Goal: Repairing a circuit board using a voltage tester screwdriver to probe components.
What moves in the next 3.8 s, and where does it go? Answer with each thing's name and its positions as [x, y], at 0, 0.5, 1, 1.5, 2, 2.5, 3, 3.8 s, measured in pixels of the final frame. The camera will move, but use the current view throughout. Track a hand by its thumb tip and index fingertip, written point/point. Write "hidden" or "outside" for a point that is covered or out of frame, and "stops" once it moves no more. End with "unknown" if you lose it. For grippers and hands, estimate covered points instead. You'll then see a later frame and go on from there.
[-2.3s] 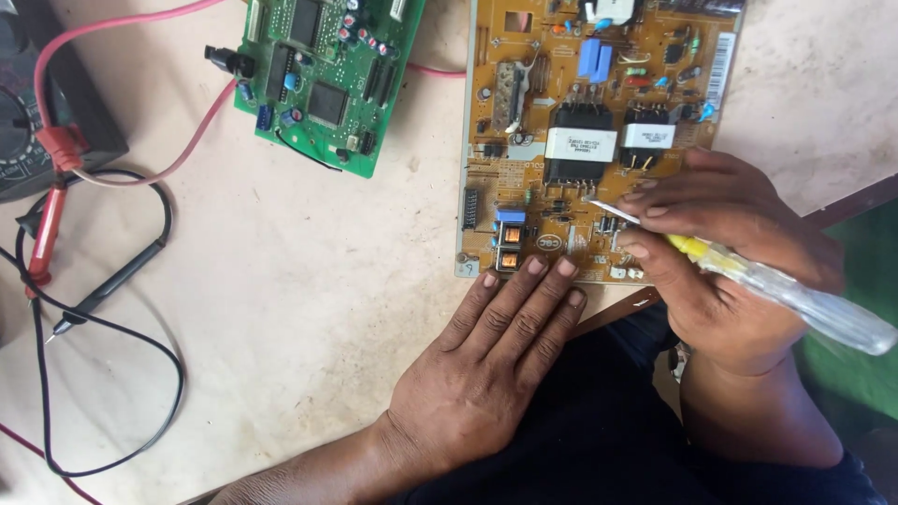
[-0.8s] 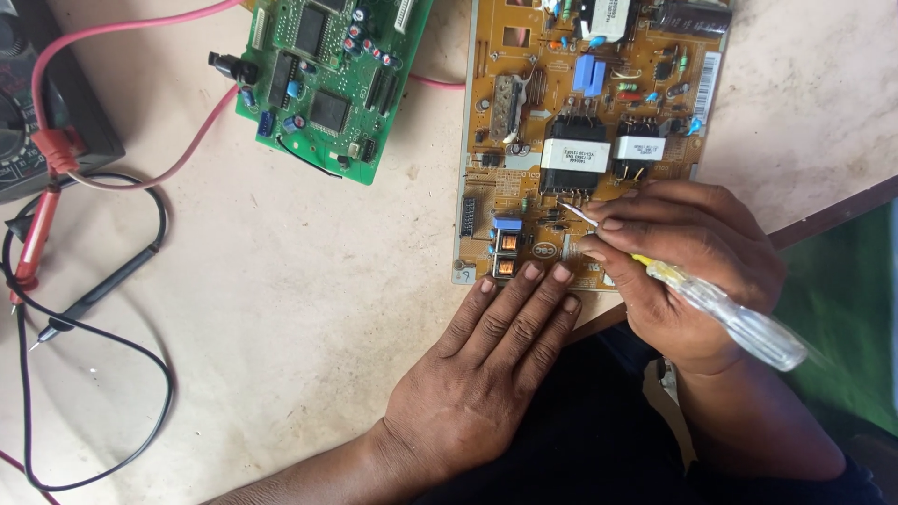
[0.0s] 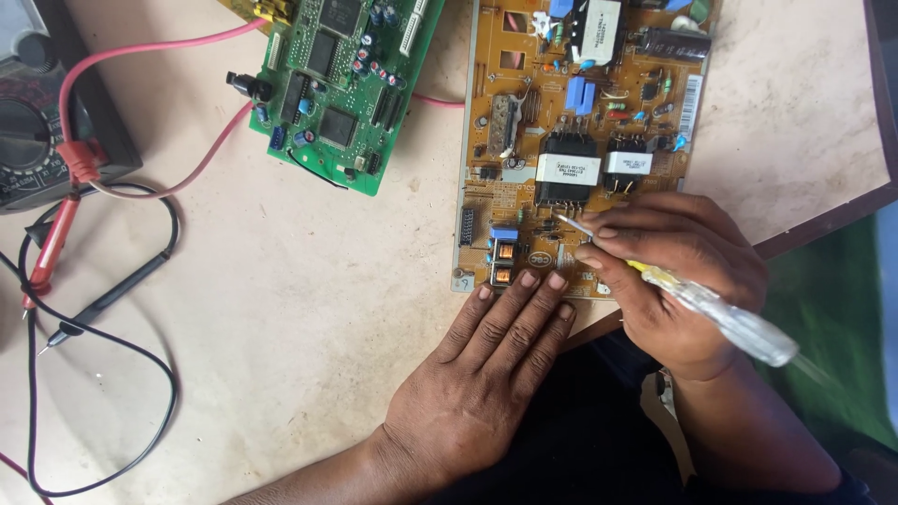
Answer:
clear and yellow voltage tester screwdriver: [679, 288] [682, 290] [675, 280] [679, 275] [684, 287] [694, 284] [707, 278] [711, 279]
right hand: [576, 247]/[613, 246] [580, 255]/[611, 248] [580, 240]/[612, 232] [580, 240]/[613, 229] [589, 241]/[623, 239] [592, 240]/[632, 238] [602, 243]/[636, 242] [608, 240]/[644, 236]

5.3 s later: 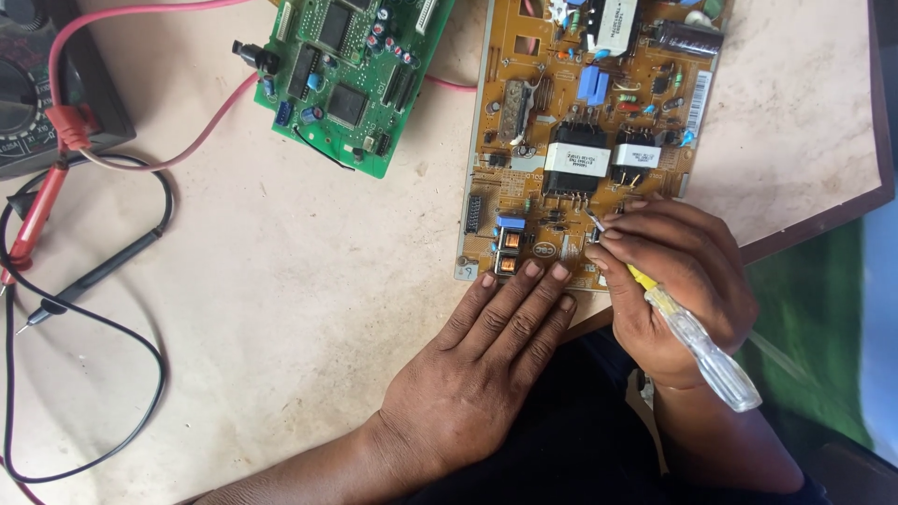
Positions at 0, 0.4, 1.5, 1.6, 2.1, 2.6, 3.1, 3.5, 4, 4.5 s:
clear and yellow voltage tester screwdriver: [672, 311] [661, 310] [670, 300] [678, 304] [653, 303] [658, 307] [660, 308] [653, 302] [659, 304] [660, 306]
right hand: [585, 245]/[610, 241] [583, 241]/[600, 235] [586, 235]/[608, 229] [588, 235]/[620, 235] [580, 236]/[592, 230] [584, 244]/[599, 235] stops

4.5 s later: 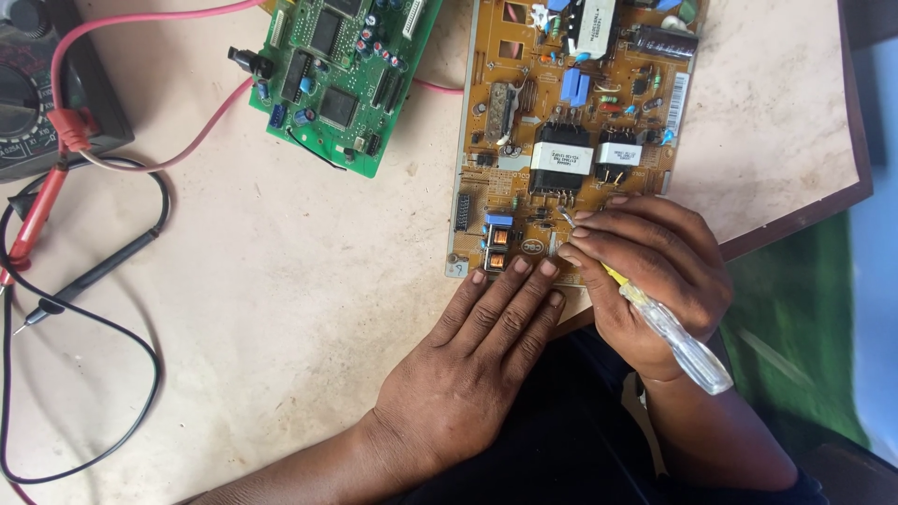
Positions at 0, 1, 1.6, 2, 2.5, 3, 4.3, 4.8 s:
clear and yellow voltage tester screwdriver: [643, 302] [639, 296] [647, 305] [647, 294] [644, 288] [643, 290] [651, 292] [660, 293]
right hand: [562, 245]/[579, 236] [564, 241]/[578, 232] [569, 251]/[583, 240] [565, 234]/[586, 229] [562, 228]/[585, 219] [561, 227]/[582, 221] [569, 228]/[590, 225] [572, 231]/[611, 229]

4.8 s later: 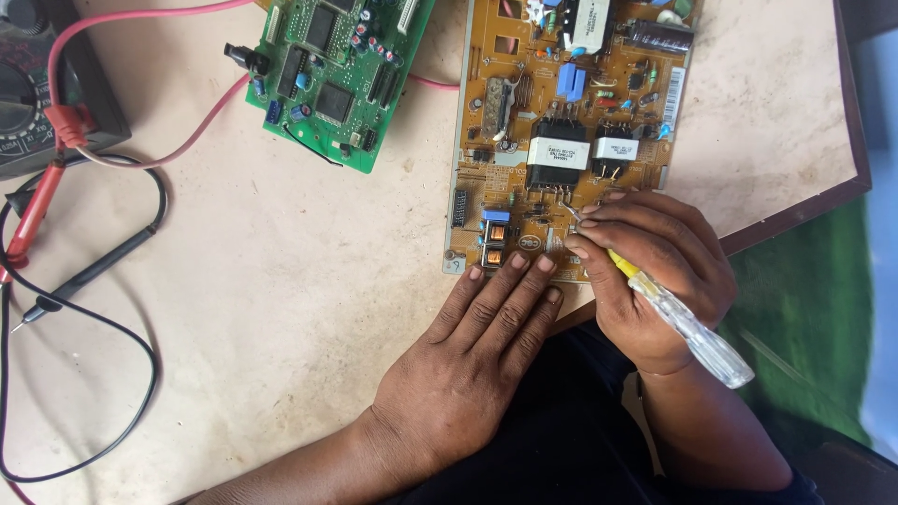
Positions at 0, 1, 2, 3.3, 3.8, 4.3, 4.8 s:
clear and yellow voltage tester screwdriver: [654, 293] [660, 287] [629, 280] [621, 284] [625, 285] [626, 279] [639, 281]
right hand: [566, 231]/[604, 229] [575, 232]/[596, 228] [537, 223]/[567, 219] [534, 228]/[561, 229] [538, 230]/[571, 229] [538, 222]/[566, 223] [539, 232]/[577, 232]

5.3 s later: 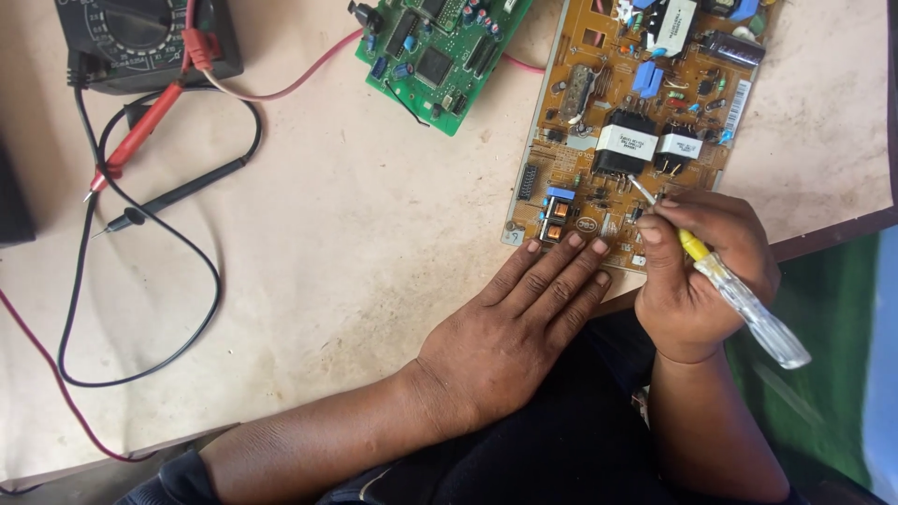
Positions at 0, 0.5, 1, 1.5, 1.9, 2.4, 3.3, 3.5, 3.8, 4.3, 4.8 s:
clear and yellow voltage tester screwdriver: [714, 269] [685, 258] [674, 264] [674, 267] [686, 268] [738, 272] [651, 308] [643, 305] [630, 311] [623, 308] [620, 308]
left hand: [567, 339]/[604, 269] [555, 364]/[592, 277] [496, 362]/[539, 279] [509, 280]/[522, 256] [513, 297]/[519, 282] [546, 330]/[583, 228] [528, 309]/[543, 213] stops
right hand: [645, 213]/[674, 208] [637, 215]/[662, 197] [625, 222]/[649, 205] [627, 225]/[650, 208] [641, 230]/[657, 209] [692, 235]/[704, 213] [608, 259]/[636, 255] [602, 263]/[622, 254] [594, 268]/[614, 265] stops

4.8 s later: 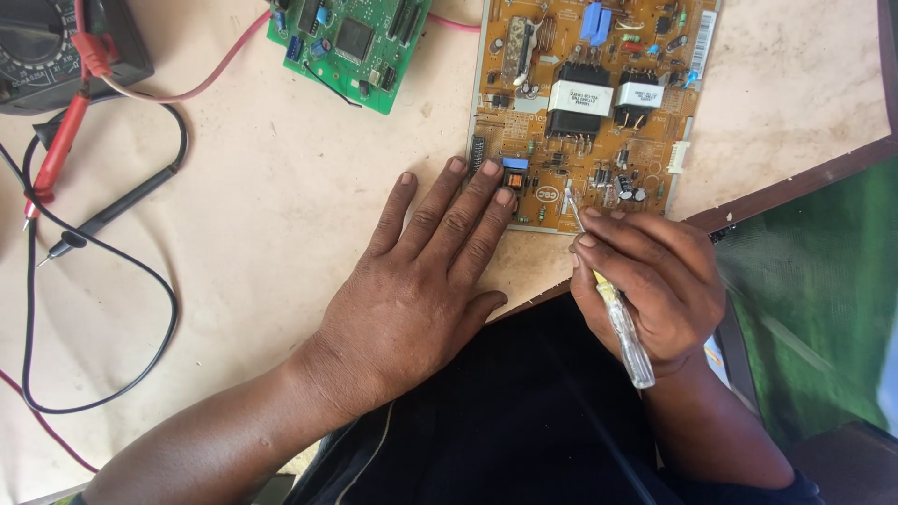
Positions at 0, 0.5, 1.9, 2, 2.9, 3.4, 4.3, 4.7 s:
clear and yellow voltage tester screwdriver: [606, 290] [611, 292] [611, 274] [620, 275] [648, 268] [647, 271] [651, 273] [646, 265]
right hand: [575, 241]/[586, 248] [576, 248]/[592, 251] [571, 229]/[596, 233] [575, 231]/[599, 232] [589, 223]/[610, 215] [583, 235]/[607, 223] [583, 235]/[608, 229] [586, 224]/[609, 219]

